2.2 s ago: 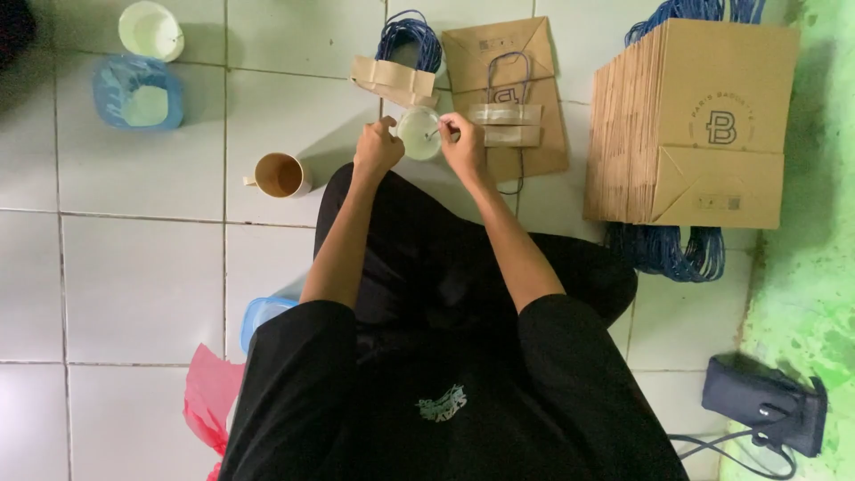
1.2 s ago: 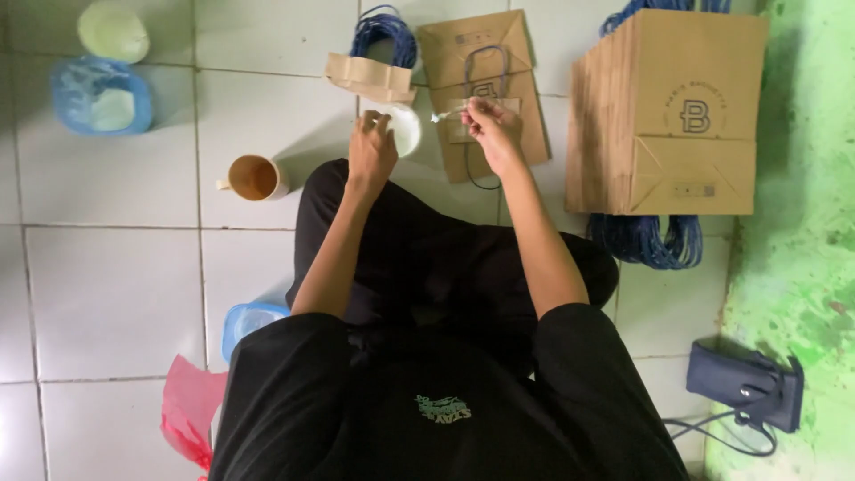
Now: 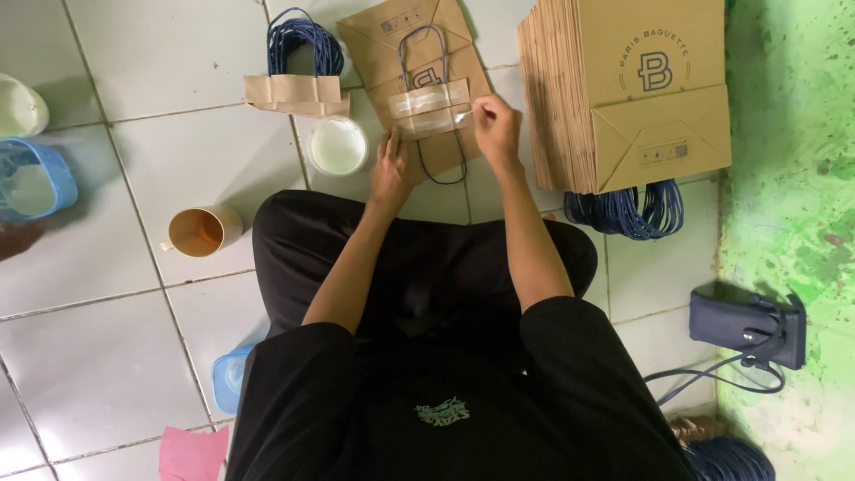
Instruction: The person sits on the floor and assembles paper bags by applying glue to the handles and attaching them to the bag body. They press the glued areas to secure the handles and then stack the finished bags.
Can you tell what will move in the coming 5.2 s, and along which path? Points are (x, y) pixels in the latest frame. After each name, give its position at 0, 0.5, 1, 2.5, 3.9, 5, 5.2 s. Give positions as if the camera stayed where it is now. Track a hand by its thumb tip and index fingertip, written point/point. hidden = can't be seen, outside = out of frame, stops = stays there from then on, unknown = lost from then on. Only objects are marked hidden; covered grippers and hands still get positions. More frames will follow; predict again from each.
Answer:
wooden glue applicator stick: (468, 114) (431, 122) (424, 114) (355, 87) stops
blue cord handle with paper strip: (436, 128) (426, 129) (427, 125) (459, 90) (558, 123) (474, 70) (468, 77)
left hand: (410, 176)/(401, 140) (413, 174)/(399, 140) (422, 168)/(407, 139) (407, 152)/(399, 117) (418, 191)/(407, 184) (409, 148)/(404, 122) (405, 143)/(398, 117)
right hand: (477, 104)/(473, 107) (436, 111)/(433, 113) (435, 102)/(435, 101) (468, 108)/(470, 110) (552, 168)/(549, 166) (500, 98)/(501, 95) (478, 102)/(476, 102)

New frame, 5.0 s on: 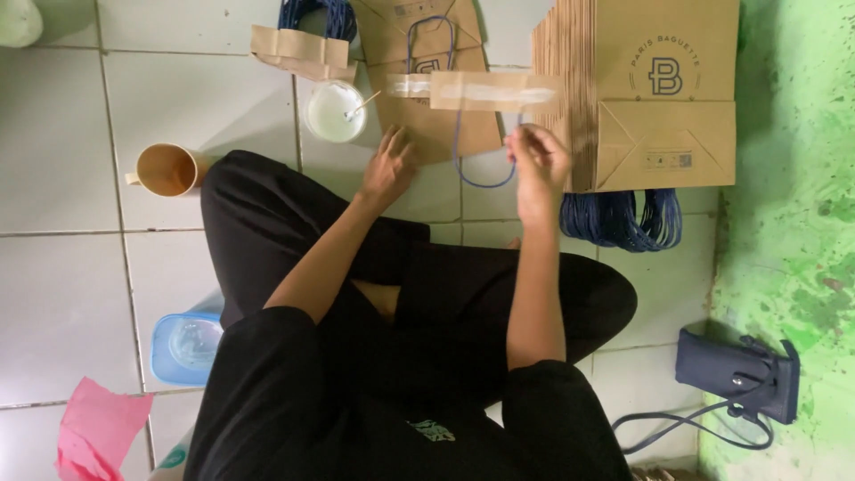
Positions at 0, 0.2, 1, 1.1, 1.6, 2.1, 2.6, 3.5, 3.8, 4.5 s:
blue cord handle with paper strip: (492, 100) (485, 107) (478, 162) (461, 176) (451, 177) (465, 158) (458, 155) (456, 180) stops
single brown paper bag: (427, 72) (427, 72) (437, 63) (439, 64) (445, 66) (452, 68) (448, 62) (443, 75) stops
left hand: (417, 170)/(416, 144) (413, 164)/(410, 138) (405, 138)/(397, 141) (410, 136)/(399, 141) (416, 139)/(407, 145) (427, 146)/(419, 150) (430, 148)/(422, 152) (426, 155)/(415, 166) (426, 155)/(415, 164) (431, 156)/(423, 161)
right hand: (513, 131)/(515, 129) (491, 133)/(489, 132) (479, 192)/(478, 195) (463, 207)/(463, 205) (450, 201)/(449, 201) (459, 177)/(456, 172) (442, 171)/(439, 166) (478, 159)/(476, 159) stops

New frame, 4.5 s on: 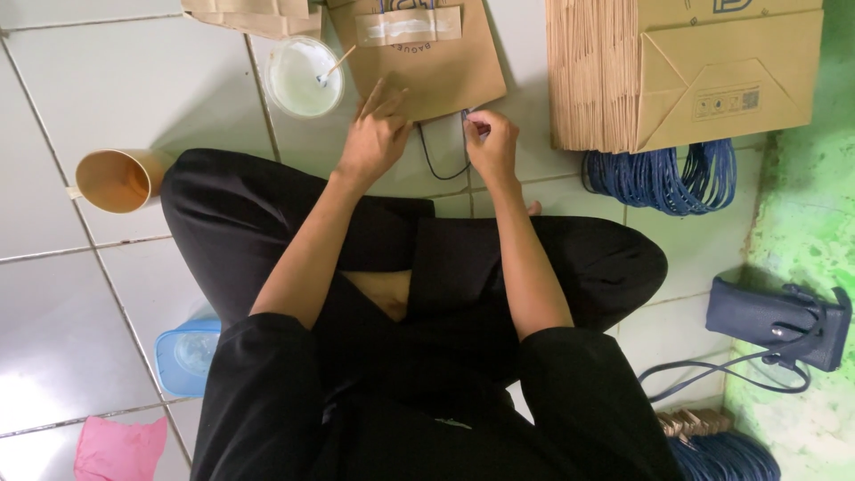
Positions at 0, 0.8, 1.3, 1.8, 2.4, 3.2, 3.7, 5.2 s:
blue cord handle with paper strip: (445, 148) (442, 148) (441, 149) (440, 148) (440, 148) (407, 163) (394, 154) (396, 152)
single brown paper bag: (414, 35) (413, 35) (412, 36) (412, 35) (413, 34) (383, 24) stops
left hand: (411, 124)/(402, 129) (403, 121)/(401, 123) (403, 122)/(403, 116) (402, 121)/(401, 118) (403, 122)/(401, 120) (396, 135)/(405, 117) (381, 133)/(386, 103) (386, 125)/(387, 96)
right hand: (466, 120)/(465, 120) (463, 122)/(462, 121) (462, 122)/(462, 121) (464, 122)/(462, 121) (464, 123)/(463, 120) (404, 148)/(403, 111) (392, 134)/(385, 101) (407, 135)/(388, 98)

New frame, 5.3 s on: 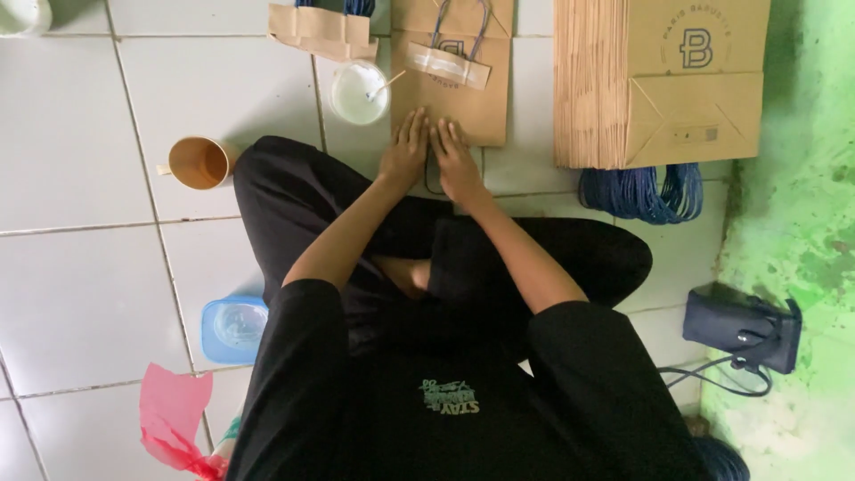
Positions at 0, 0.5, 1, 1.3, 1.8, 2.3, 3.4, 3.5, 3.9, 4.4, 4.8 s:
blue cord handle with paper strip: (430, 168) (437, 168) (426, 170) (431, 164) (420, 163) (423, 154) (425, 155) (428, 154) (434, 152) (447, 155) (447, 151)
left hand: (422, 145)/(427, 119) (416, 152)/(436, 131) (417, 150)/(427, 128) (411, 153)/(418, 120) (400, 166)/(416, 127) (417, 133)/(419, 111) (418, 139)/(421, 114) (417, 138)/(419, 113) (432, 141)/(442, 110) (447, 135)/(452, 114) (448, 139)/(453, 111)
right hand: (449, 162)/(432, 128) (456, 167)/(440, 132) (436, 152)/(424, 128) (459, 158)/(440, 132) (432, 142)/(416, 108) (435, 156)/(422, 118) (435, 144)/(419, 117) (450, 148)/(432, 114) (458, 150)/(438, 115) (456, 138)/(446, 113) (452, 131)/(447, 106)

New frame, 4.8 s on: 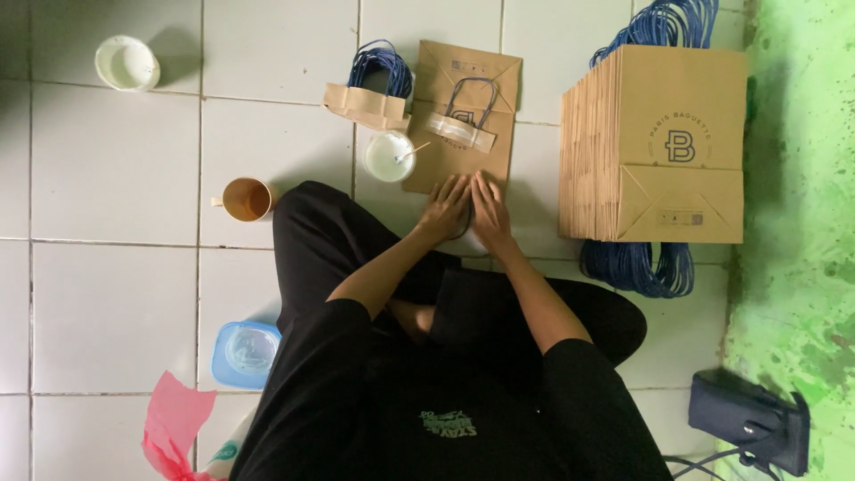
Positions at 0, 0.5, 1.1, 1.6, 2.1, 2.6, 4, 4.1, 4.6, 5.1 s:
blue cord handle with paper strip: (468, 218) (467, 221) (466, 225) (472, 222) (478, 219) (481, 210) (494, 247) stops
blue cord handle with paper strip: (462, 127) (462, 127) (462, 127) (462, 127) (462, 127) (462, 127) (487, 171) (483, 176) (466, 165) (458, 164)
single brown paper bag: (464, 119) (464, 119) (464, 119) (464, 119) (464, 119) (464, 119) (464, 119) (464, 119) (501, 135) (586, 138)
left hand: (469, 207)/(475, 184) (476, 205)/(474, 178) (464, 208)/(475, 182) (469, 208)/(480, 185) (475, 207)/(482, 187) (474, 206)/(490, 181) (469, 178)/(477, 186) (464, 178)/(472, 190) (428, 178)/(440, 184) (421, 178)/(432, 182)
right hand: (474, 201)/(471, 179) (485, 209)/(477, 191) (475, 203)/(477, 174) (482, 216)/(478, 189) (484, 196)/(487, 172) (501, 214)/(491, 181) (495, 193)/(502, 156) (488, 201)/(506, 158) (508, 203)/(524, 199) (584, 188)/(586, 187)

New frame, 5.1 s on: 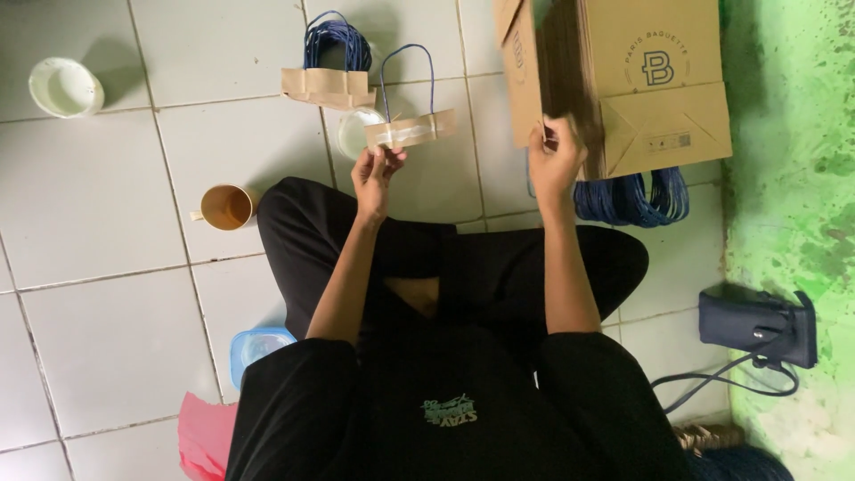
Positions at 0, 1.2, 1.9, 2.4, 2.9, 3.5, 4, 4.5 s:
blue cord handle with paper strip: (458, 200) (458, 200) (458, 200) (458, 200) (458, 200) (458, 200) (459, 135) (452, 132)
blue cord handle with paper strip: (410, 124) (450, 172) (485, 159) (496, 156) (511, 153) (521, 158) (545, 223) (439, 181)
single brown paper bag: (524, 67) (444, 96) (444, 96) (444, 96) (444, 96) (441, 90) (445, 72) (429, 77)
left hand: (378, 147)/(390, 149) (424, 134)/(431, 140) (425, 195)/(432, 186) (411, 212)/(440, 195) (422, 205)/(451, 192) (421, 174)/(434, 166) (395, 134)/(434, 99) (411, 134)/(427, 102)
right hand: (541, 124)/(542, 122) (478, 167)/(471, 186) (519, 167)/(509, 173) (522, 171)/(515, 173) (535, 171)/(527, 172) (547, 179)/(538, 177) (536, 251)/(522, 254) (436, 206)/(452, 223)

